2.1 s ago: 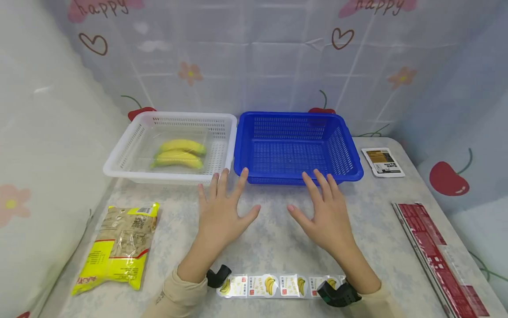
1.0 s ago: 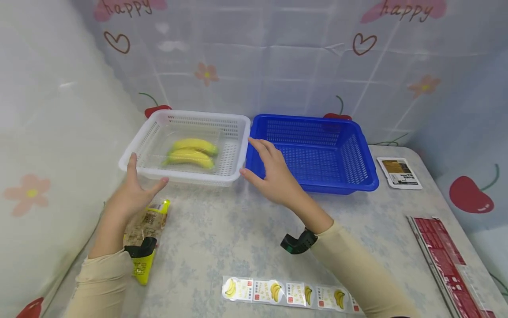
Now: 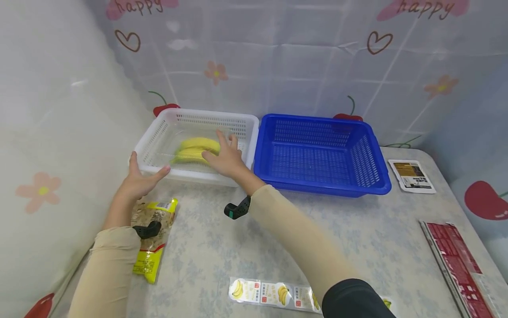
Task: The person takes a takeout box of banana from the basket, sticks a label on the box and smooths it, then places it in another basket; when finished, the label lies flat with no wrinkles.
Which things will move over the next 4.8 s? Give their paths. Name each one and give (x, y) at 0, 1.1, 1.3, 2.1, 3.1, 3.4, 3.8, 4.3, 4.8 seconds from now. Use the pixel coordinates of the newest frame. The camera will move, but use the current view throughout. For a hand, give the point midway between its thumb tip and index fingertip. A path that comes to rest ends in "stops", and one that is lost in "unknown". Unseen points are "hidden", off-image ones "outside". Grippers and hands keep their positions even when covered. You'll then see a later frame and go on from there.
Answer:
clear plastic box of bananas: (198, 148) (198, 148) (198, 147) (202, 143) (202, 129) (207, 129) (218, 130) (232, 133) (242, 142)
left hand: (152, 159) (153, 158) (152, 158) (153, 159) (152, 160) (152, 160) (150, 161) (154, 155) (186, 138)
right hand: (212, 139) (217, 140) (217, 140) (219, 134) (226, 117) (235, 117) (248, 120) (267, 125) (278, 133)

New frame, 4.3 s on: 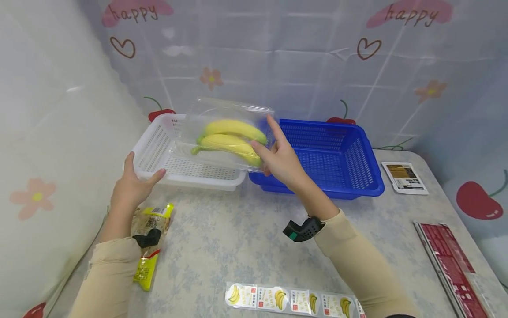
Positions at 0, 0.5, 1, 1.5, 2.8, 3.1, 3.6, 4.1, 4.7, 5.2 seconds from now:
clear plastic box of bananas: (228, 136) (237, 144) (243, 154) (254, 167) (268, 218) (273, 227) (284, 232) (296, 231) (305, 227) (307, 226)
left hand: (149, 160) (181, 142) (205, 150) (216, 161) (230, 217) (234, 227) (249, 232) (264, 230) (275, 225) (278, 224)
right hand: (262, 128) (273, 135) (283, 147) (295, 163) (312, 217) (316, 228) (328, 235) (339, 233) (348, 229) (350, 226)

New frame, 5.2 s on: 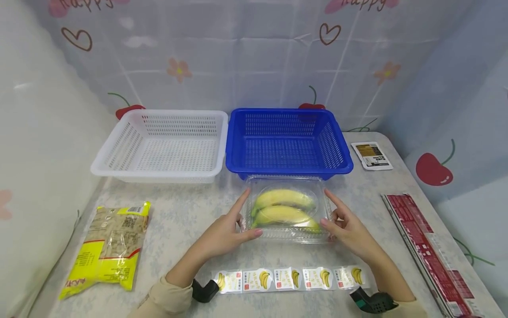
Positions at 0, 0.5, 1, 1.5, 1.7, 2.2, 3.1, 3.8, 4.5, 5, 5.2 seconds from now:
white banana label sticker: (229, 282) (229, 282) (229, 282) (229, 282) (229, 282) (229, 282) (229, 282) (229, 282) (227, 267) stops
left hand: (257, 210) (259, 207) (258, 206) (243, 209) (232, 217) (217, 265) (218, 274) (218, 269) stops
right hand: (325, 205) (327, 202) (327, 200) (331, 200) (321, 209) (257, 260) (233, 269) stops

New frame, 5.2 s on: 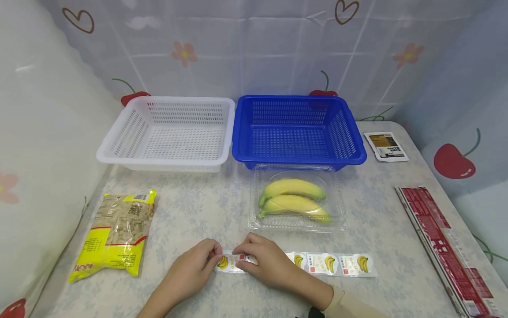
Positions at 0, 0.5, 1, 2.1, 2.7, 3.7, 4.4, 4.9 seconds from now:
white banana label sticker: (230, 261) (230, 261) (225, 257) (257, 225) (289, 194) (295, 187) stops
left hand: (223, 259) (222, 259) (219, 252) (250, 223) (284, 191) (291, 183) (292, 188) (289, 189)
right hand: (237, 260) (235, 257) (234, 256) (264, 226) (298, 193) (303, 185) (305, 189) (307, 189)

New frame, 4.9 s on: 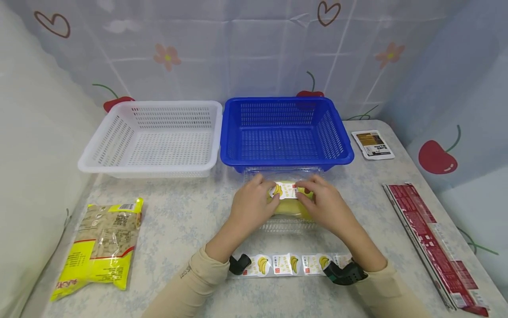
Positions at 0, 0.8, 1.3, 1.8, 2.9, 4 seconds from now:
clear plastic box of bananas: (286, 200) (286, 200) (286, 200) (287, 202) (288, 208) (277, 213)
white banana label sticker: (284, 190) (285, 190) (285, 190) (285, 190) (284, 197) (272, 207)
left hand: (279, 191) (255, 196) (254, 199) (258, 196) (255, 202) (235, 212)
right hand: (297, 191) (334, 161) (346, 139) (339, 139) unknown

